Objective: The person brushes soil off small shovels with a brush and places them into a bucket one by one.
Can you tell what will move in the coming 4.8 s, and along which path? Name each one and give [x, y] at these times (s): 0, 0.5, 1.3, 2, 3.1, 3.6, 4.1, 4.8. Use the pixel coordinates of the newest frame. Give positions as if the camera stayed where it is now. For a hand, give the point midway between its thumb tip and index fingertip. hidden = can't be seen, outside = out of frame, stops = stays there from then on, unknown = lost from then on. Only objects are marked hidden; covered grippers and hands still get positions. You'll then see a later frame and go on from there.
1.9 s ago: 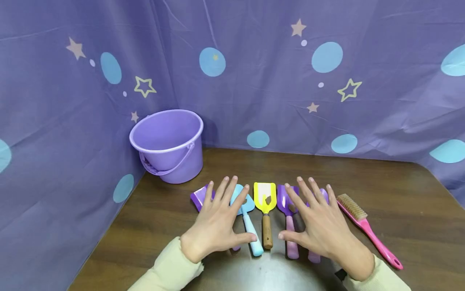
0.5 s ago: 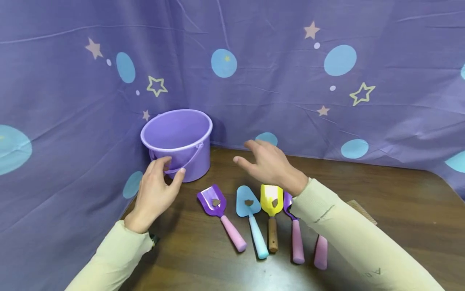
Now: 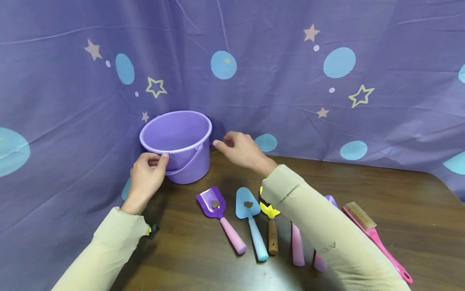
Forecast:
purple plastic bucket: [179, 146] [178, 146] [178, 146] [183, 148] [199, 149] [205, 148] [212, 147] [218, 148]
left hand: [158, 157] [152, 151] [150, 149] [156, 151] [174, 153] [179, 152] [186, 150] [192, 150]
right hand: [214, 144] [207, 139] [195, 141] [200, 143] [218, 145] [224, 145] [230, 145] [236, 146]

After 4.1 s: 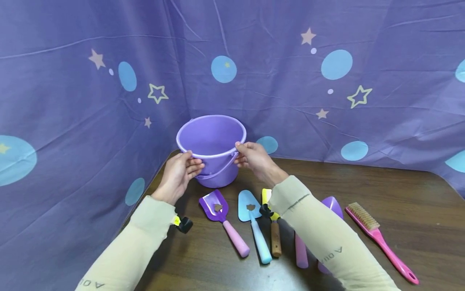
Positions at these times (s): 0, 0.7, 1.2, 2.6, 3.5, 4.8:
purple plastic bucket: [213, 150] [219, 151] [222, 151] [237, 151] [246, 151] [262, 152]
left hand: [188, 153] [193, 153] [198, 153] [214, 154] [226, 154] [243, 155]
right hand: [231, 147] [237, 148] [241, 148] [258, 149] [269, 149] [286, 149]

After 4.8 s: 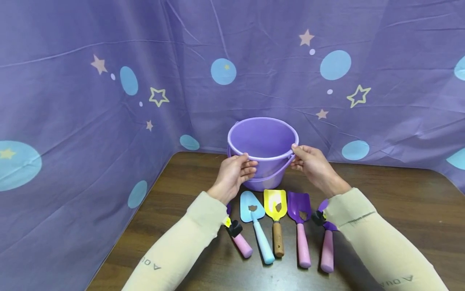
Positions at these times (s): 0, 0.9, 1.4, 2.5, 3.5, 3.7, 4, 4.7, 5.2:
purple plastic bucket: [262, 153] [272, 152] [276, 152] [283, 153] stops
purple square shovel with pink handle: [233, 232] [233, 232] [233, 232] [233, 232] [233, 232] [233, 232] [233, 232] [233, 232] [239, 223]
left hand: [244, 156] [254, 156] [259, 156] [266, 156] [252, 195] [250, 205] [247, 222] [245, 235] [246, 241]
right hand: [286, 149] [297, 150] [302, 150] [309, 150] [347, 174] [352, 182] [359, 192] [375, 216] [382, 228]

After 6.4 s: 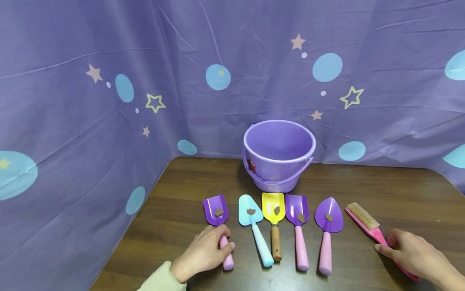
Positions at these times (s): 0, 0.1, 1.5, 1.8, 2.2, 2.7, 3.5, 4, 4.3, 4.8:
purple square shovel with pink handle: [221, 227] [221, 227] [219, 228] [219, 228] [218, 228] [219, 227] [217, 222] [214, 220] [210, 215] [207, 209]
pink scrub brush: [378, 234] [378, 235] [377, 230] [377, 226] [376, 223] [374, 222] [364, 215] [339, 212] [316, 209] [273, 203]
left hand: [226, 242] [225, 241] [216, 240] [215, 241] [214, 239] [217, 237] [207, 233] [204, 229] [202, 224] [198, 219]
right hand: [375, 247] [375, 247] [374, 239] [374, 234] [375, 230] [374, 230] [362, 224] [338, 221] [317, 218] [274, 212]

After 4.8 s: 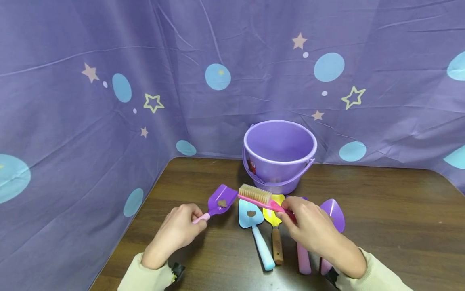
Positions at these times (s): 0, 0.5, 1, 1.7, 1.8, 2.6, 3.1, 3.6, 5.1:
purple square shovel with pink handle: [209, 215] [209, 218] [207, 219] [206, 221] [206, 222] [205, 222] [204, 222] [205, 224] [202, 226]
pink scrub brush: [275, 206] [251, 210] [235, 215] [231, 223] [232, 223] [240, 215] [239, 214] [234, 221] [242, 213]
left hand: [198, 222] [198, 225] [195, 226] [193, 228] [194, 229] [193, 229] [192, 229] stops
right hand: [276, 215] [248, 212] [232, 217] [228, 225] [229, 225] [239, 220] [238, 217] [233, 223] [241, 216]

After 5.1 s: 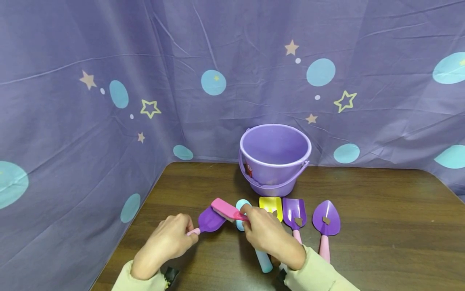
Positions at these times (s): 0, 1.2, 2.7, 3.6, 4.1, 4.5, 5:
purple square shovel with pink handle: [200, 230] [201, 223] [204, 217] stops
pink scrub brush: [239, 216] [245, 202] [243, 206] [231, 216] [242, 212] [244, 206] [230, 217]
left hand: [188, 235] [190, 229] [192, 225] [194, 223] stops
right hand: [238, 219] [242, 204] [239, 208] [228, 219] [238, 215] [240, 210] [229, 219]

